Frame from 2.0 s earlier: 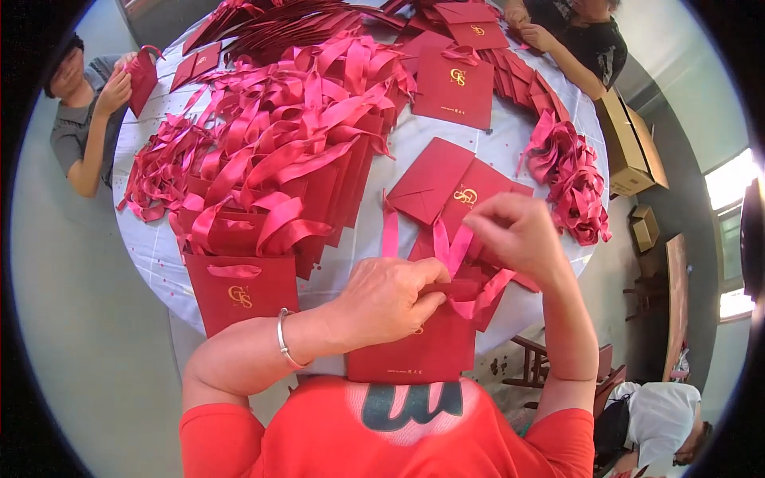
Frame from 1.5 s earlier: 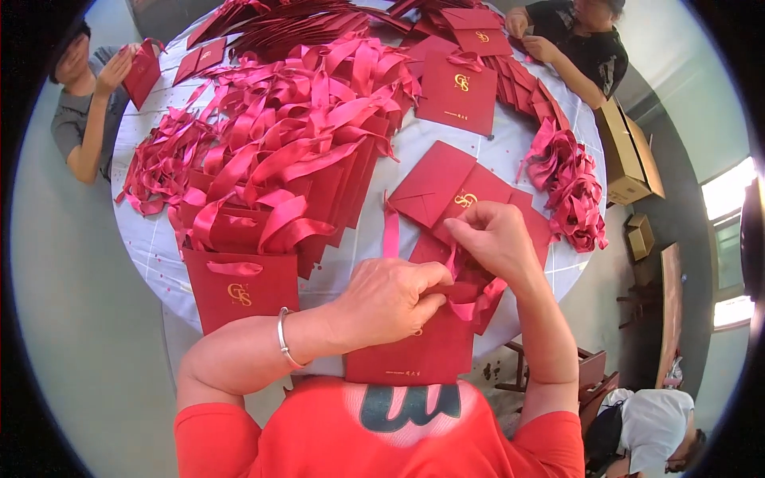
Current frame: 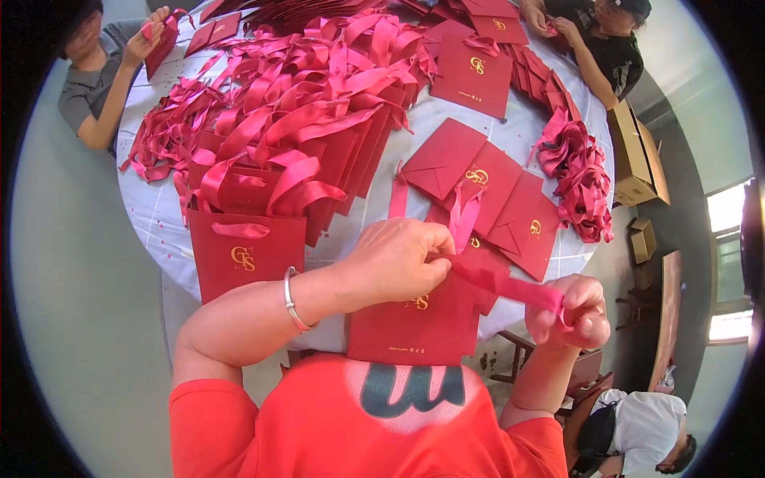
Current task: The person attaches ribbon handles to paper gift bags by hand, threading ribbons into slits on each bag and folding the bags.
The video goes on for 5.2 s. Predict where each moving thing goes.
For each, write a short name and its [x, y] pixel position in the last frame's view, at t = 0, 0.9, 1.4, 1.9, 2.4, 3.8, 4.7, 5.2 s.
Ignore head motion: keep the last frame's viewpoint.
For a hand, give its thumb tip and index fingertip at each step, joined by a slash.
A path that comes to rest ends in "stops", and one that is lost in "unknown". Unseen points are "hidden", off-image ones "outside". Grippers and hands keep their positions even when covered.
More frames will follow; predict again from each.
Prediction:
red paper gift bag with gold logo: [414, 308] [417, 304] [420, 300] [419, 300] [430, 296] [448, 303] [447, 307] [448, 311]
pink satin ribbon: [514, 288] [500, 258] [525, 243] [499, 268] [460, 247] [471, 250] [460, 260] [460, 262]
left hand: [444, 263]/[443, 252] [432, 256]/[444, 240] [445, 258]/[445, 243] [439, 251]/[438, 244] [423, 235]/[434, 224] [425, 261]/[434, 263] [428, 264]/[438, 271] [427, 277]/[437, 275]
right hand: [583, 333]/[569, 300] [501, 273]/[517, 253] [536, 247]/[561, 245] [551, 265]/[556, 259] [462, 252]/[467, 243] [471, 254]/[475, 247] [456, 264]/[462, 252] [455, 266]/[461, 253]

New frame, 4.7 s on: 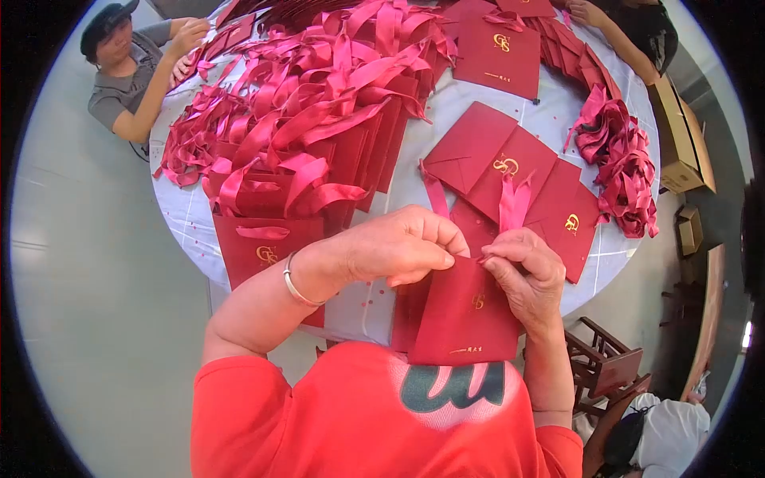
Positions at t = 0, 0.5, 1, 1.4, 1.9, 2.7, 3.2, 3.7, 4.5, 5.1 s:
pink satin ribbon: [485, 258] [484, 261] [487, 263] [484, 263] [485, 254] [479, 254] [469, 280] [468, 272] [455, 267] [510, 322]
left hand: [449, 263]/[461, 269] [447, 276]/[461, 274] [448, 287]/[463, 273] [451, 283]/[461, 275] [446, 283]/[460, 266] [451, 280]/[460, 268] [444, 268]/[460, 257] [439, 269]/[457, 259] [442, 267]/[459, 257] [452, 276]/[449, 253]
right hand: [482, 262]/[488, 249] [480, 264]/[487, 251] [483, 266]/[488, 253] [481, 266]/[487, 251] [484, 262]/[489, 246] [483, 260]/[488, 249] [471, 289]/[484, 281] [471, 279]/[483, 275] [461, 272]/[468, 269] [468, 261]/[452, 256]

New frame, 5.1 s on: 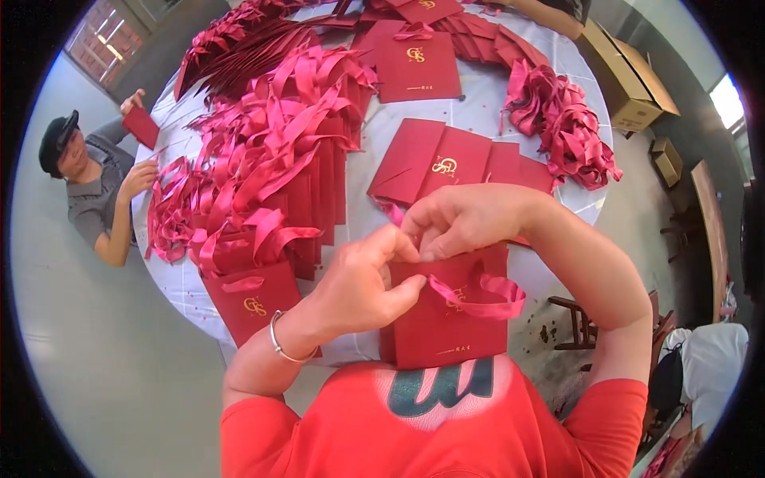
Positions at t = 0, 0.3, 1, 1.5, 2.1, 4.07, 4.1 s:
red paper gift bag with gold logo: [449, 307] [447, 311] [455, 316] [450, 300] [459, 240] [555, 102] [555, 101]
pink satin ribbon: [484, 305] [475, 315] [444, 279] [449, 259] [465, 198] [494, 60] [494, 59]
left hand: [417, 279]/[407, 259] [416, 284]/[405, 265] [421, 299]/[413, 281] [411, 250]/[392, 236] [400, 223]/[385, 203] [406, 258]/[407, 227] [409, 261]/[409, 234]
right hand: [426, 261]/[411, 261] [424, 272]/[405, 262] [424, 185]/[422, 177] [495, 201]/[503, 205] [507, 184]/[505, 171] [533, 56]/[516, 53] [532, 56]/[515, 54]

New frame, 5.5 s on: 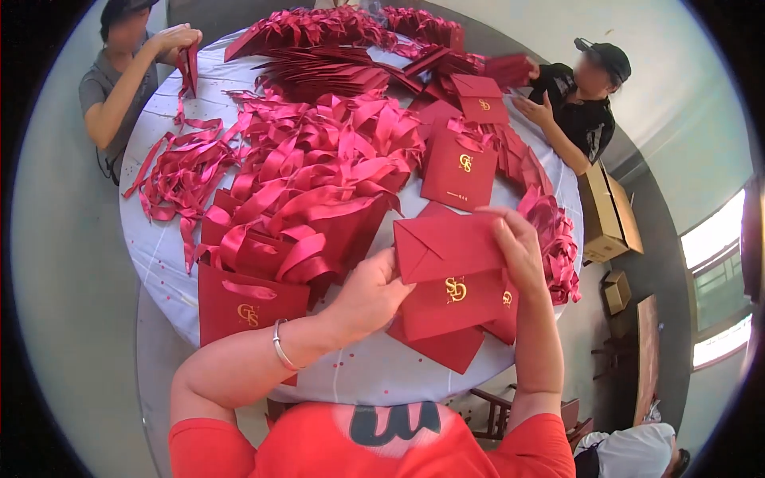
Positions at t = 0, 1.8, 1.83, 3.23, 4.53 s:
red paper gift bag with gold logo and folded base: [451, 275] [420, 353] [420, 352] [411, 351] [402, 348]
red paper gift bag with gold logo and folded base: [436, 212] [440, 255] [439, 255] [486, 291] [486, 291]
left hand: [419, 277]/[429, 257] [416, 323]/[422, 297] [415, 323]/[420, 297] [410, 330]/[413, 313] [423, 298]/[424, 293]
right hand: [490, 222]/[480, 214] [445, 266]/[471, 224] [446, 263]/[473, 222] [510, 226]/[504, 220] [499, 309]/[507, 298]

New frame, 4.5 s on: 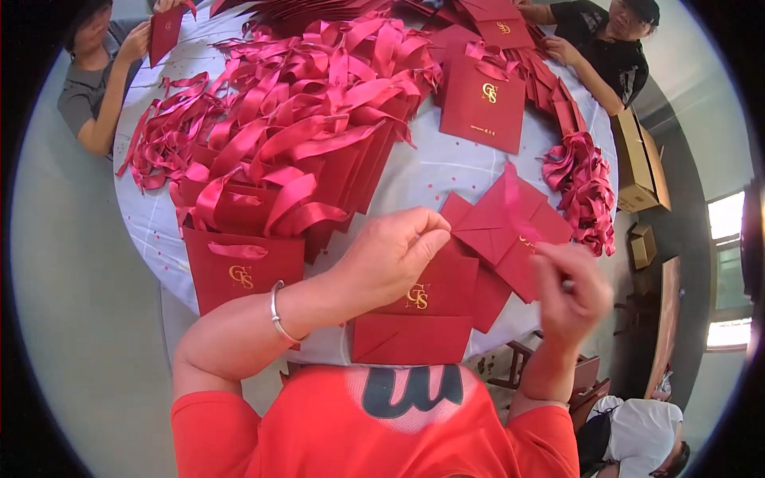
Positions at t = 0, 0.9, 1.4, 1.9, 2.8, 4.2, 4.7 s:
red paper gift bag with gold logo and folded base: [416, 305] [413, 316] [410, 317] [409, 317] [407, 318] [420, 334] [415, 330]
pink satin ribbon: [521, 215] [485, 244] [485, 245] [479, 241] [481, 238] [479, 277] [474, 251]
left hand: [441, 245]/[442, 239] [434, 278]/[437, 268] [431, 280]/[441, 283] [430, 276]/[438, 277] [425, 276]/[429, 272] [438, 302]/[441, 285] [441, 298]/[444, 278]
right hand: [530, 262]/[540, 250] [443, 312]/[451, 302] [450, 313]/[460, 302] [453, 297]/[464, 291] [451, 290]/[462, 292] [455, 210]/[459, 206] [478, 246]/[492, 246]

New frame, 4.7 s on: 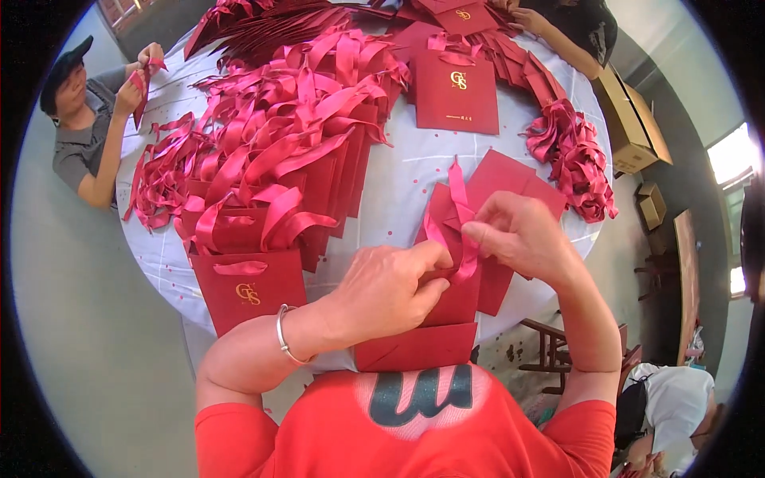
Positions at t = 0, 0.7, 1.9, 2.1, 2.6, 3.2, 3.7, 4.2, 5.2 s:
red paper gift bag with gold logo and folded base: [418, 319] [418, 316] [439, 315] [439, 315] [429, 315] [425, 317] [424, 319] [427, 318] [443, 333]
pink satin ribbon: [466, 233] [518, 245] [456, 245] [450, 245] [445, 244] [440, 246] [441, 245] [425, 230] [446, 306]
left hand: [440, 284]/[440, 264] [437, 274]/[435, 262] [404, 281]/[421, 271] [408, 276]/[418, 277] [405, 272]/[412, 275] [401, 271]/[409, 275] [405, 274]/[415, 278] [399, 278]/[410, 279] [411, 302]/[406, 289]
right hand: [468, 228]/[484, 225] [625, 192]/[623, 148] [475, 266]/[481, 262] [472, 263]/[478, 256] [436, 297]/[439, 284] [432, 291]/[440, 284] [429, 292]/[433, 288] [423, 277]/[432, 269] [414, 221]/[416, 199]

